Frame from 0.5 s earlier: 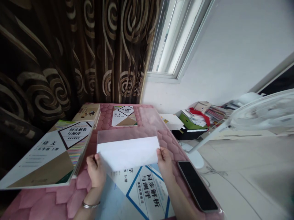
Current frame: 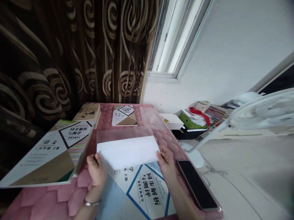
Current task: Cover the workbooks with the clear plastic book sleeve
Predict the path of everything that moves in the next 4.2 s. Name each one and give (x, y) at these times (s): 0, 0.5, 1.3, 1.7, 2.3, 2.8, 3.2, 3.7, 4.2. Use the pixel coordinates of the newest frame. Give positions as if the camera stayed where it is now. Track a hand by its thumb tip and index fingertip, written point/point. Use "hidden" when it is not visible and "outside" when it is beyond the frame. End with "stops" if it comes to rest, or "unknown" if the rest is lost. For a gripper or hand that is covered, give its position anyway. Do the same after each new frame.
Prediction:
clear plastic book sleeve: (126, 136) (126, 136) (130, 135) (131, 134) (132, 134) (128, 137) (128, 137) (128, 138) (132, 134)
right hand: (158, 152)/(159, 147) (157, 148)/(155, 152) (157, 149)/(155, 150) (158, 150)/(156, 152) (158, 150)/(156, 154) (158, 150)/(156, 154) (159, 150)/(158, 153) stops

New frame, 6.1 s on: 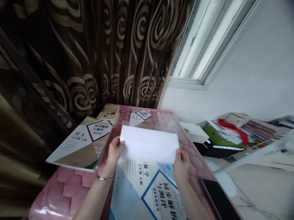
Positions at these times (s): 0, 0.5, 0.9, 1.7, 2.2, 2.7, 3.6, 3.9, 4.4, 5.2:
blue math workbook: (148, 167) (148, 168) (147, 169) (147, 169) (148, 168) (148, 168) (148, 172) stops
clear plastic book sleeve: (150, 130) (147, 132) (145, 133) (145, 133) (145, 132) (146, 131) (150, 139) (149, 141) (146, 142) (145, 143)
left hand: (125, 141)/(123, 139) (125, 141)/(121, 137) (124, 146)/(120, 141) (123, 146)/(120, 142) (124, 144)/(120, 140) (124, 143)/(120, 139) (120, 154)/(117, 155) (121, 155)/(119, 155) (120, 150)/(120, 150) (121, 149)/(120, 149)

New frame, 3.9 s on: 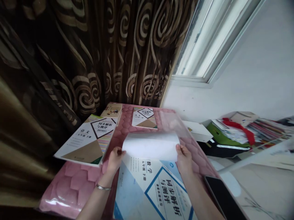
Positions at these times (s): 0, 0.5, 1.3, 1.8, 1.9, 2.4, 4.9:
blue math workbook: (151, 170) (150, 170) (151, 169) (150, 170) (149, 170) (149, 171) (145, 164)
clear plastic book sleeve: (152, 139) (148, 139) (148, 140) (145, 142) (145, 142) (143, 142) (130, 150)
left hand: (124, 151)/(123, 152) (124, 147)/(123, 147) (125, 146)/(123, 146) (123, 151)/(121, 148) (123, 151)/(121, 147) (149, 169)/(153, 158) (119, 166)/(119, 165)
right hand: (177, 145)/(175, 149) (174, 146)/(172, 148) (171, 151)/(174, 159) (171, 153)/(172, 160) (171, 152)/(171, 158) (169, 150)/(169, 153) (163, 139)/(160, 138)

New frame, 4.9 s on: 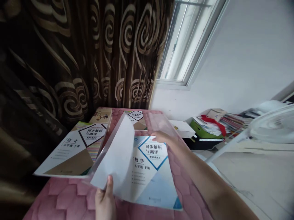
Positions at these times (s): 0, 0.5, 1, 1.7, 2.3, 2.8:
blue math workbook: (138, 168) (138, 165) (142, 162) (141, 164) (140, 164) (139, 160)
clear plastic book sleeve: (122, 156) (130, 160) (144, 162) (143, 164) (142, 164) (141, 160)
left hand: (111, 174)/(112, 173) (125, 180)/(125, 170) (138, 161)/(135, 152) (132, 160)/(127, 150) (127, 164)/(125, 155) (118, 163)/(117, 161)
right hand: (153, 141)/(151, 139) (140, 131)/(136, 131) (154, 149)/(153, 143) (157, 159)/(154, 153) (163, 177)/(161, 166) (159, 181)/(161, 171)

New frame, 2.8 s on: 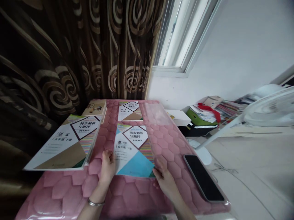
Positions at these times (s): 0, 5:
left hand: (113, 154)/(111, 153) (134, 140)/(136, 142)
right hand: (153, 168)/(155, 159) (146, 148)/(145, 151)

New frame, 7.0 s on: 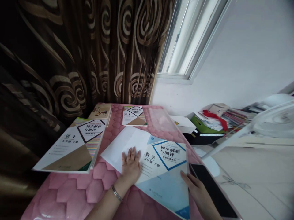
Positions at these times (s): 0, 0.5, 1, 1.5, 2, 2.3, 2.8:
blue math workbook: (151, 164) (147, 164) (146, 164) (146, 163) (154, 172) (151, 172) (151, 171)
clear plastic book sleeve: (151, 164) (147, 164) (146, 164) (146, 163) (154, 172) (151, 172) (151, 171)
left hand: (139, 162)/(140, 151) (140, 153)/(140, 144) (140, 152)/(138, 143) (139, 155)/(142, 148) (153, 174)/(148, 159) (152, 175)/(146, 161) (135, 205)/(134, 182)
right hand: (180, 171)/(176, 172) (180, 185)/(177, 183) unknown

